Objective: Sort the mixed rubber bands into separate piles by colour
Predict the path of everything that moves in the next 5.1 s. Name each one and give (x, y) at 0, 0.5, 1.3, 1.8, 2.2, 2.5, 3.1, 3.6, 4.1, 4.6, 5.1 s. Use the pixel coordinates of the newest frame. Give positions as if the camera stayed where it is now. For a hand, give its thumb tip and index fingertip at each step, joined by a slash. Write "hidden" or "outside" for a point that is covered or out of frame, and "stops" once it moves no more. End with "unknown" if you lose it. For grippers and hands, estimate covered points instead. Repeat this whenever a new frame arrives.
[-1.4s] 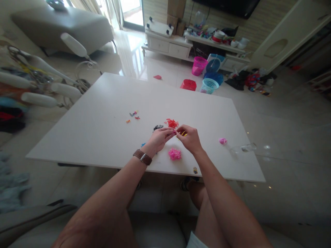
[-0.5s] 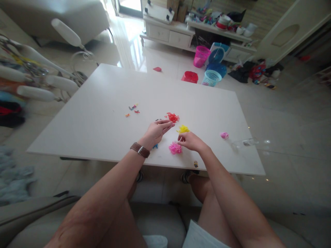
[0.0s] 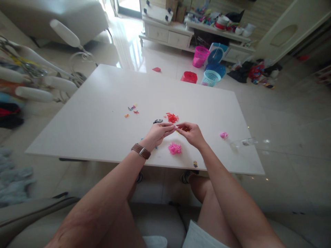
handful of mixed rubber bands: hidden (162, 126) (170, 130) (169, 131) (166, 128) (166, 130) hidden hidden (172, 127) (157, 122) (151, 119)
blue rubber band: hidden hidden hidden hidden hidden hidden hidden hidden hidden (173, 128) (154, 143)
left hand: (175, 127)/(174, 125) (162, 121)/(167, 120) (172, 128)/(177, 123) (173, 131)/(178, 125) (168, 126)/(171, 123) (170, 126)/(171, 124) (158, 118)/(157, 117) (150, 120)/(152, 118) (171, 119)/(179, 120) (161, 122)/(165, 115) (153, 114)/(157, 110)
right hand: (176, 129)/(175, 128) (180, 139)/(179, 141) (173, 131)/(172, 127) (174, 131)/(174, 131) (175, 127)/(176, 127) (175, 126)/(176, 127) (179, 122)/(180, 123) (184, 120)/(183, 121) (176, 127)/(172, 123) (173, 128)/(173, 128) (157, 144)/(155, 147)

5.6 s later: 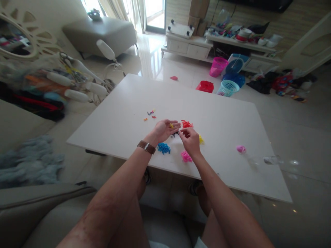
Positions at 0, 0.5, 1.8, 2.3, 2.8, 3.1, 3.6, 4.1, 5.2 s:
handful of mixed rubber bands: (172, 126) (181, 130) hidden hidden hidden hidden hidden hidden hidden
small red and yellow rubber band clump: (145, 119) (145, 119) (145, 119) (145, 119) (145, 119) (145, 119) (145, 119) (145, 119) (174, 124)
yellow rubber band: hidden hidden hidden hidden (190, 132) (194, 132) (204, 140) (202, 146) hidden
left hand: (172, 123)/(178, 121) (182, 130)/(187, 126) (184, 125)/(181, 126) (186, 129)/(183, 128) (191, 134)/(188, 133) (192, 136)/(190, 135) (189, 134)/(187, 133) (185, 132)/(184, 131) (149, 121)/(149, 121)
right hand: (180, 131)/(179, 133) (182, 130)/(183, 130) (205, 139)/(203, 139) (199, 137)/(199, 137) (190, 134)/(191, 132) (194, 134)/(195, 132) (206, 141)/(203, 139) (205, 149)/(203, 148) (206, 134)/(206, 133)

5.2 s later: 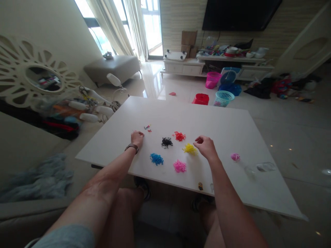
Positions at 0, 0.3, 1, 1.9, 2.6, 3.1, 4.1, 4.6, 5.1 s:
small red and yellow rubber band clump: (165, 136) (173, 137) (171, 138) hidden hidden hidden hidden hidden hidden
small red and black rubber band clump: (150, 131) (150, 131) (150, 131) (150, 131) (150, 131) (150, 131) (150, 131) (157, 130) (166, 130)
left hand: (145, 135)/(145, 135) (174, 137)/(173, 137) (174, 142)/(174, 135) (165, 139)/(165, 134) (170, 142)/(171, 137) (168, 141)/(170, 138) (149, 139)/(150, 135) (149, 138)/(151, 131) (166, 131)/(166, 132)
right hand: (195, 143)/(195, 142) (184, 142)/(185, 142) (172, 141)/(172, 140) (183, 135)/(184, 136) (171, 142)/(172, 141) (197, 146)/(195, 145) (186, 145)/(185, 146) (190, 145)/(188, 147) (184, 143)/(183, 145)

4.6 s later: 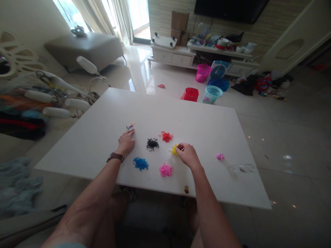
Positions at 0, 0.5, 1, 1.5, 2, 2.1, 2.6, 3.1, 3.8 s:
small red and black rubber band clump: (139, 133) (150, 133) (158, 140) (147, 135) (146, 136) (146, 136) (152, 142) hidden hidden
left hand: (133, 140)/(136, 131) (151, 134)/(151, 135) (160, 143)/(159, 136) (150, 136)/(149, 135) (148, 136)/(149, 136) (149, 137)/(149, 137) (155, 141)/(154, 141) (149, 135)/(148, 135) (145, 133)/(146, 134)
right hand: (177, 149)/(176, 151) (171, 147)/(170, 150) (161, 141)/(161, 136) (163, 141)/(164, 140) (154, 149)/(153, 148) (154, 145)/(154, 145) (153, 143)/(154, 143) (167, 139)/(168, 140) (173, 137)/(173, 137)

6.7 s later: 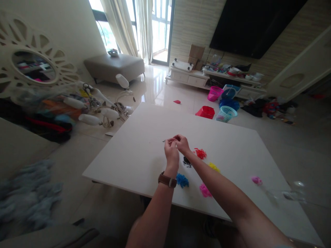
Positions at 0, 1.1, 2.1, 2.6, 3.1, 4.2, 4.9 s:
small multicoloured rubber band clump: hidden (199, 160) (204, 161) (200, 158) hidden hidden (177, 152)
pink rubber band: hidden hidden hidden (214, 161) (209, 182) hidden hidden
black rubber band: hidden hidden hidden hidden hidden (209, 162) (194, 161)
left hand: (175, 142)/(176, 140) (204, 157)/(210, 155) (207, 161)/(210, 160) (205, 161)/(206, 158) (204, 158)/(203, 156) (204, 159)/(204, 158) (184, 149)/(188, 146)
right hand: (174, 140)/(173, 140) (210, 163)/(210, 161) (214, 163)/(214, 165) (216, 165)/(216, 166) (214, 189)/(210, 185) (212, 162)/(210, 163) (195, 162)/(195, 163)

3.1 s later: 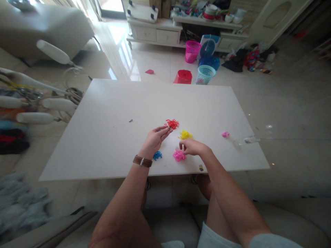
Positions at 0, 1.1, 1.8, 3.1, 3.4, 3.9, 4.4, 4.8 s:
small multicoloured rubber band clump: hidden hidden (146, 130) (150, 131) (159, 132) (168, 138) (147, 132) (153, 131)
black rubber band: hidden (174, 131) (164, 134) hidden hidden hidden hidden hidden
left hand: (168, 129)/(168, 127) (168, 130)/(169, 129) (146, 125)/(152, 120) (150, 124)/(157, 121) (158, 126)/(167, 124) (170, 130)/(174, 132) (151, 127)/(153, 121) (151, 125)/(156, 123)
right hand: (186, 153)/(182, 152) (176, 130)/(175, 132) (165, 134)/(166, 136) (187, 155)/(186, 158) (175, 143)/(176, 143) (172, 136)/(170, 137) (171, 137)/(170, 138) (158, 153)/(156, 153)

